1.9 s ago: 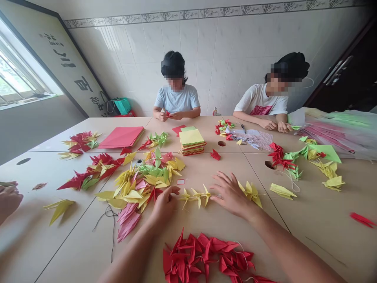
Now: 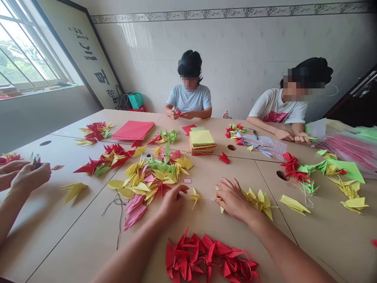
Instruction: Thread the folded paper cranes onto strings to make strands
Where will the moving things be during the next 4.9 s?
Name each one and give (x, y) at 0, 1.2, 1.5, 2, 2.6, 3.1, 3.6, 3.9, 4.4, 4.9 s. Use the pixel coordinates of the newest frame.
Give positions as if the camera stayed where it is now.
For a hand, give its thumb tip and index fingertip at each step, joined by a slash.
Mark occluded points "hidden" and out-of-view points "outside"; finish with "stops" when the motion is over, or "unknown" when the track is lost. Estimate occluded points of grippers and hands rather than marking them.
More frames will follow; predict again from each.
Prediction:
yellow paper crane strand: (247, 198) (240, 198) (237, 197) (238, 197) (236, 197) (234, 197) (233, 196) (235, 197) (237, 196) (241, 197)
left hand: (179, 201)/(187, 191) (178, 195)/(184, 186) (178, 191)/(181, 184) (180, 190)/(182, 185) (180, 191)/(182, 185) (180, 191)/(182, 185) (179, 192)/(183, 186) (180, 192)/(184, 187) (179, 193)/(184, 188) (193, 204)/(194, 191)
right hand: (218, 198)/(218, 201) (257, 192)/(254, 186) (269, 202)/(264, 195) (269, 202)/(265, 204) (256, 205)/(255, 198) (247, 211)/(244, 203) (236, 212)/(235, 204) (228, 218)/(226, 201) (214, 221)/(211, 201) (201, 211)/(195, 192)

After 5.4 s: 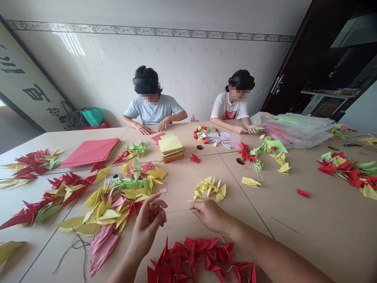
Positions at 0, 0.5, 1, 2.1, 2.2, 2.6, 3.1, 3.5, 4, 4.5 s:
yellow paper crane strand: (210, 190) (216, 177) (251, 127) (259, 155) stops
red paper crane strand: (194, 248) (194, 248) (194, 248) (194, 248) (194, 248) (194, 248) (194, 250) (191, 244) (187, 222) (202, 197)
left hand: (163, 209)/(159, 194) (169, 207)/(168, 197) (171, 208)/(171, 201) (175, 213)/(175, 209) (177, 217)/(178, 211) outside/(186, 240) (173, 248)/(176, 230) (170, 250)/(178, 237) (166, 224)/(169, 209) (182, 192)/(178, 181)
right hand: (193, 210)/(189, 215) (221, 159)/(218, 161) (264, 113)/(263, 113) unknown

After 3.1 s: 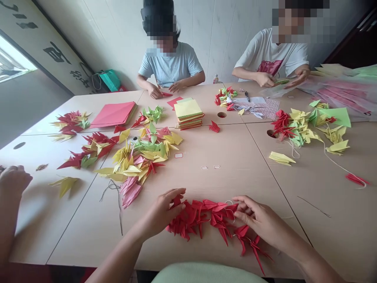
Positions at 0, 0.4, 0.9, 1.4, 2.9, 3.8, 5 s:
red paper crane strand: (204, 208) (201, 204) (199, 186) (217, 166) (213, 160) (210, 160) (208, 159)
left hand: (184, 203)/(187, 190) (181, 206)/(190, 197) (178, 186)/(181, 172) (196, 158)/(192, 147) (191, 155)/(194, 141) (184, 153)/(189, 141) (185, 153)/(190, 142)
right hand: (236, 211)/(231, 205) (227, 200)/(225, 206) (236, 175)/(235, 178) (241, 168)/(240, 162) (235, 164)/(230, 164) (239, 174)/(240, 181) (225, 167)/(222, 167)

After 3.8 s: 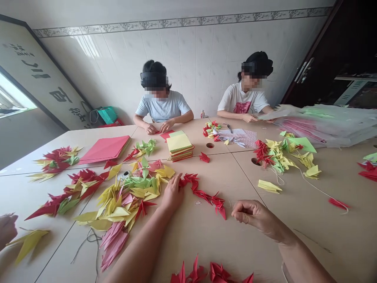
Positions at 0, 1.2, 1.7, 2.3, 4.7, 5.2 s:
red paper crane strand: (204, 195) (202, 194) (215, 191) (218, 199) (221, 212) (219, 209)
left hand: (178, 188)/(182, 174) (179, 188)/(184, 176) (179, 186)/(184, 177) (193, 193)/(200, 188) (182, 189)/(187, 182) (181, 188)/(186, 177)
right hand: (232, 210)/(236, 219) (220, 202)/(217, 202) (248, 190)/(247, 191) (245, 194)/(244, 196) unknown

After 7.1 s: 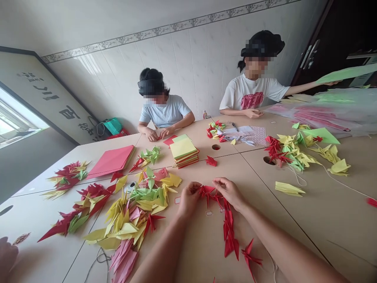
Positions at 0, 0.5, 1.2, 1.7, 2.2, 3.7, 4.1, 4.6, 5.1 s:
red paper crane strand: (228, 218) (226, 210) (227, 213) (229, 218) (230, 219) (229, 219) stops
right hand: (212, 182)/(211, 182) (205, 188)/(211, 193) (206, 188)/(208, 192) (207, 189)/(208, 193) (208, 190)/(209, 193) (206, 191)/(207, 191) (207, 191)/(209, 192) (210, 193)/(209, 195) (211, 193)/(210, 195)

